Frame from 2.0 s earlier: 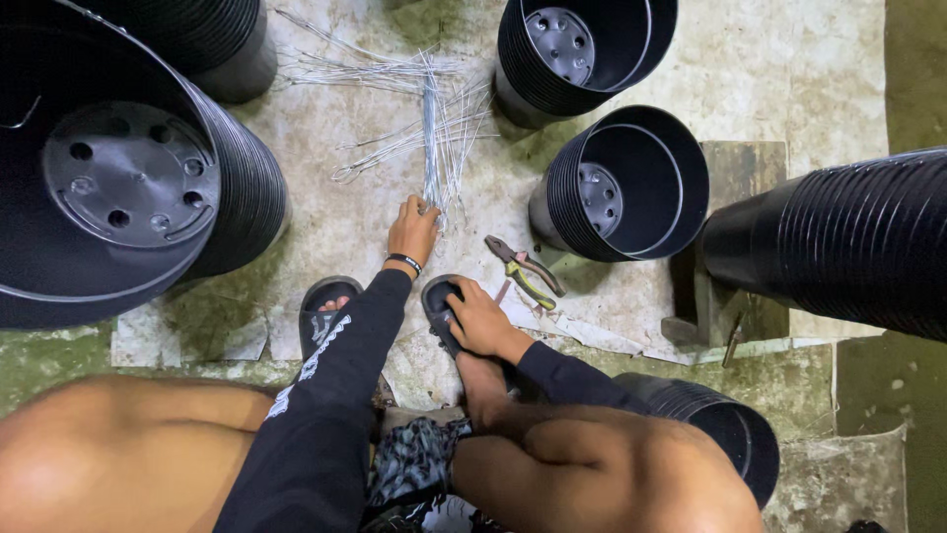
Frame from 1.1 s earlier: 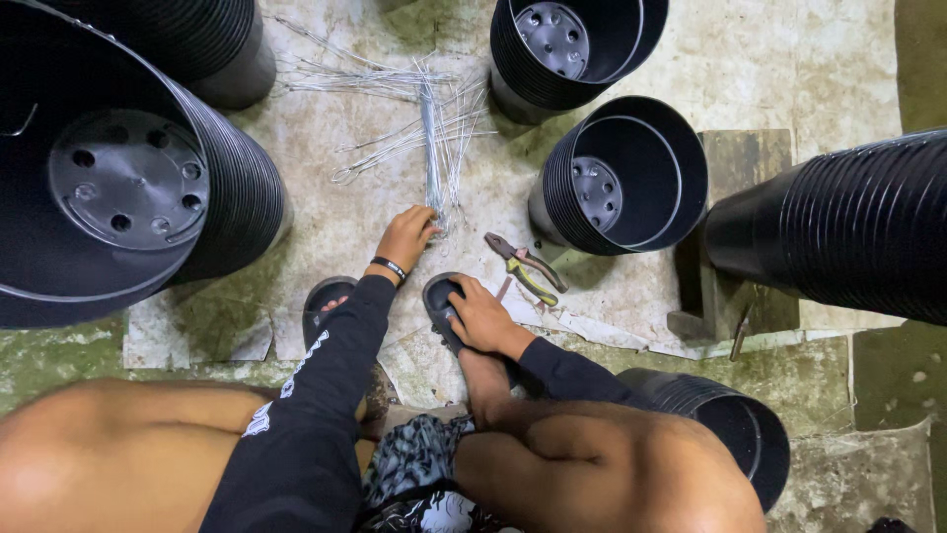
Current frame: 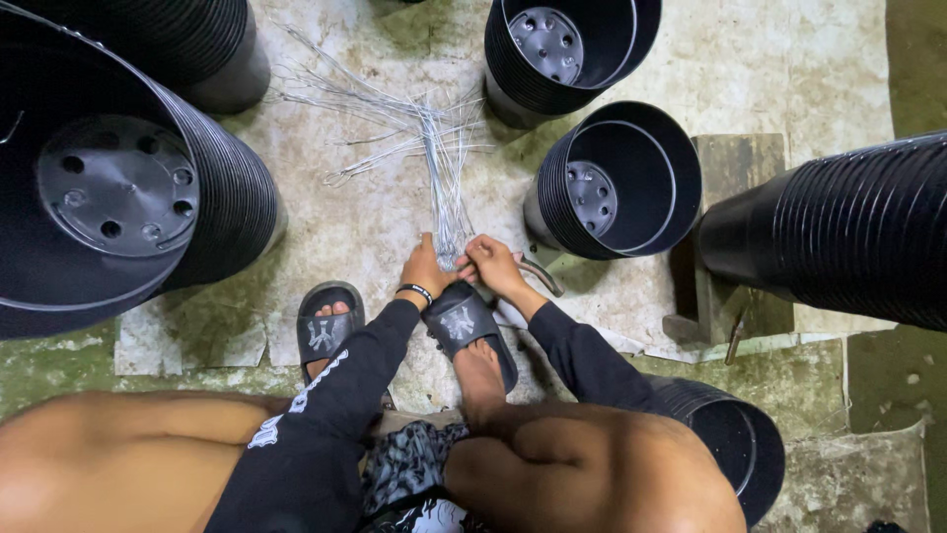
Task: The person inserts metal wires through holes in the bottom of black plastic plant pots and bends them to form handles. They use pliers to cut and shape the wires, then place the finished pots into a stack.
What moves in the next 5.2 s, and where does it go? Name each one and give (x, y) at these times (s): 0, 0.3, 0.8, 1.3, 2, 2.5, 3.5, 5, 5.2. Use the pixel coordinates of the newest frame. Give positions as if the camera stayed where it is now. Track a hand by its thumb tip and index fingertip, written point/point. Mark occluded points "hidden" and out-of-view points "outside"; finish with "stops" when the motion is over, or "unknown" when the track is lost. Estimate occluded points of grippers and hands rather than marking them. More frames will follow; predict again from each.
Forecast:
bundle of silver wires: (441, 184) (447, 166) stops
thin silver wire: hidden hidden (464, 305) (461, 252) (467, 284) (493, 338) (480, 254) (470, 235) (461, 233)
left hand: (455, 266)/(432, 235) (463, 237)/(449, 222) (433, 220)/(438, 210) (450, 195)/(472, 219) (454, 188)/(464, 193) (431, 95)/(426, 106) (489, 240)/(490, 242) (446, 182)/(443, 186) (435, 173)/(432, 177)
right hand: (459, 233)/(454, 242) (453, 258)/(449, 266) (480, 331)/(479, 347) (472, 291)/(472, 305) (490, 356)/(496, 363) (498, 348)/(498, 361) (487, 270)/(494, 268) (505, 280)/(510, 301) (513, 289)/(518, 308)

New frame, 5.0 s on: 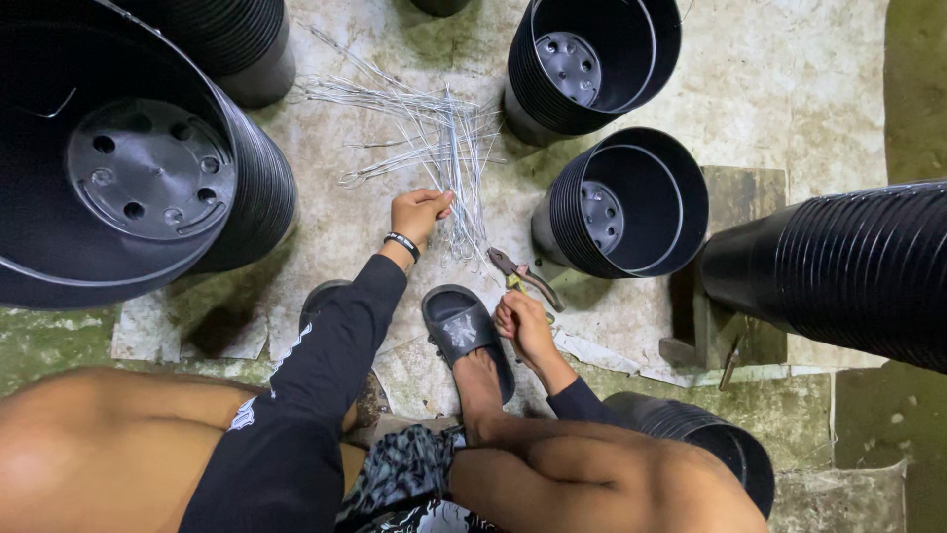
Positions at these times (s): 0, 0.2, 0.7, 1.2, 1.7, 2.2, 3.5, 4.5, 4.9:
pliers with yellow-green handles: (522, 280) (522, 280) (522, 280) (522, 280) (522, 280) (522, 280) (526, 295) (497, 299) (498, 303)
thin silver wire: (473, 244) (465, 242) (445, 223) (446, 224) (451, 237) (456, 232) (434, 274) (419, 300) (419, 302)
left hand: (453, 190)/(450, 195) (443, 181)/(440, 185) (421, 167)/(417, 171) (424, 163)/(419, 166) (426, 161)/(422, 159) (435, 157)/(433, 156) (481, 268)/(477, 267) (480, 275)/(476, 276) (479, 278)/(476, 278)
right hand: (505, 292)/(509, 312) (512, 300)/(517, 320) (518, 321)/(522, 340) (505, 345)/(511, 353) (485, 361)/(487, 346) (482, 360)/(484, 337) (511, 291)/(506, 287) (490, 310)/(483, 296) (485, 308)/(480, 300)

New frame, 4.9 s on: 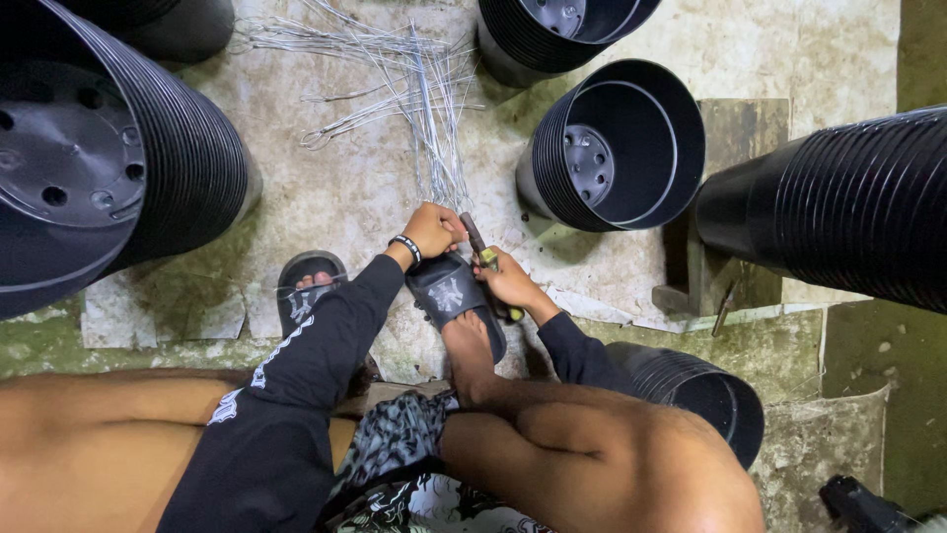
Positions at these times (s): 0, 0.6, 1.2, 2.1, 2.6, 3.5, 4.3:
pliers with yellow-green handles: (487, 261) (488, 264) (490, 263) (510, 248) (514, 258) stops
thin silver wire: (407, 264) (409, 265) (412, 263) (413, 251) (433, 244) (447, 247) (448, 253)
right hand: (475, 266)/(469, 257) (457, 277)/(470, 277) (461, 268)/(472, 271) (498, 240)/(512, 223) (482, 230)/(485, 230) (485, 238)/(474, 244) (478, 254)/(476, 268)

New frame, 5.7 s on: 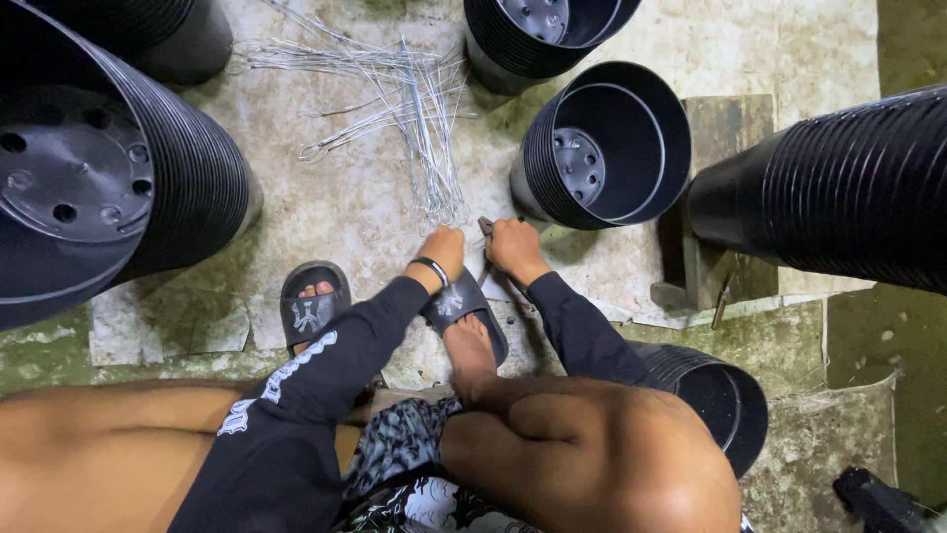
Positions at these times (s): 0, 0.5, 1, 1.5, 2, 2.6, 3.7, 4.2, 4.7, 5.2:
thin wire with looped end: hidden hidden hidden (476, 215) (482, 178) (497, 149) (493, 165) (497, 163) (510, 160) (505, 159)
thin silver wire: (465, 241) (481, 252) (484, 240) (438, 130) (452, 126) (466, 190) (455, 212) (466, 189) (457, 180) (467, 205)
left hand: (460, 251)/(457, 248) (469, 261)/(467, 261) (464, 241)/(465, 240) (439, 134)/(449, 73) (469, 129)/(483, 66) (485, 148)/(490, 131) (494, 164)/(483, 154) (494, 184)/(493, 151) (471, 183)/(484, 158) (490, 172)/(497, 170)
right hand: (486, 234)/(497, 232) (509, 246)/(522, 238) (506, 248)/(527, 240) (493, 261)/(497, 261) (483, 179)/(483, 173) (494, 166)/(482, 165) (501, 175)/(491, 178) (498, 182)/(494, 185) (513, 174)/(515, 175) (509, 181)/(509, 181)

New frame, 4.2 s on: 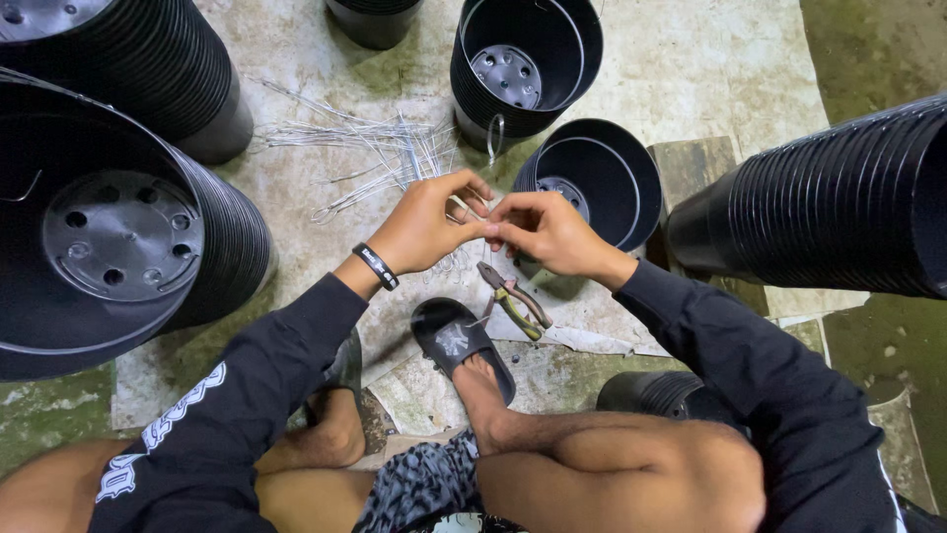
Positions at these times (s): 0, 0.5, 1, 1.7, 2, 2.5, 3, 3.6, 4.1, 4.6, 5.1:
thin silver wire: (465, 237) (456, 230) (466, 252) (469, 270) (473, 255) (465, 253) (469, 251) (476, 255) (475, 230) (477, 237) (478, 246)
left hand: (490, 231)/(486, 202) (469, 231)/(479, 208) (485, 220)/(492, 219) (496, 241)/(491, 238) (490, 236)/(481, 239) (491, 215)/(489, 207) (488, 220)/(486, 215) (491, 234)/(492, 229) (484, 218)/(482, 199) (476, 208)/(472, 201) (481, 212)/(474, 209)
right hand: (494, 229)/(490, 232) (507, 221)/(509, 222) (503, 228)/(504, 228) (499, 217)/(499, 219) (503, 213)/(506, 224) (494, 224)/(485, 226) (494, 216)/(495, 209) (502, 211)/(504, 215) (502, 194)/(502, 204) (491, 213)/(488, 204) (487, 205)/(494, 198)

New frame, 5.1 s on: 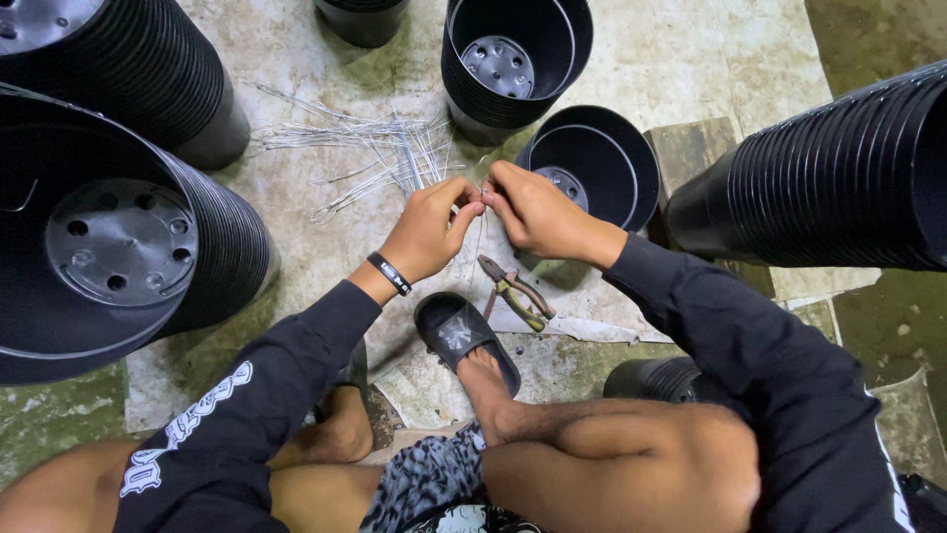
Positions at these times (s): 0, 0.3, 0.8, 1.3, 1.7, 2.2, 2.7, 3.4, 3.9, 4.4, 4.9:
thin wire with looped end: (484, 200) (481, 198) (438, 161) (371, 137) (370, 142) (362, 143) (420, 142) (497, 190) (608, 112) (623, 121) (607, 87)
thin silver wire: (478, 240) (476, 238) (482, 239) (508, 269) (514, 264) (517, 242) hidden hidden hidden hidden hidden
left hand: (480, 206)/(473, 203) (479, 208)/(472, 195) (440, 151)/(443, 141) (369, 104)/(371, 110) (366, 108)/(370, 121) (372, 107)/(367, 124) (412, 125)/(419, 115) (489, 190)/(482, 176) (457, 208)/(453, 227) (446, 214)/(425, 212) (440, 201)/(439, 209)
right hand: (486, 199)/(493, 191) (483, 203)/(493, 194) (481, 201)/(474, 195) (507, 265)/(493, 270) (520, 277)/(509, 286) (522, 252)/(526, 244) (508, 244)/(510, 226) (499, 170)/(505, 185) (635, 64)/(626, 82) (639, 74)/(631, 97) (640, 81)/(598, 79)

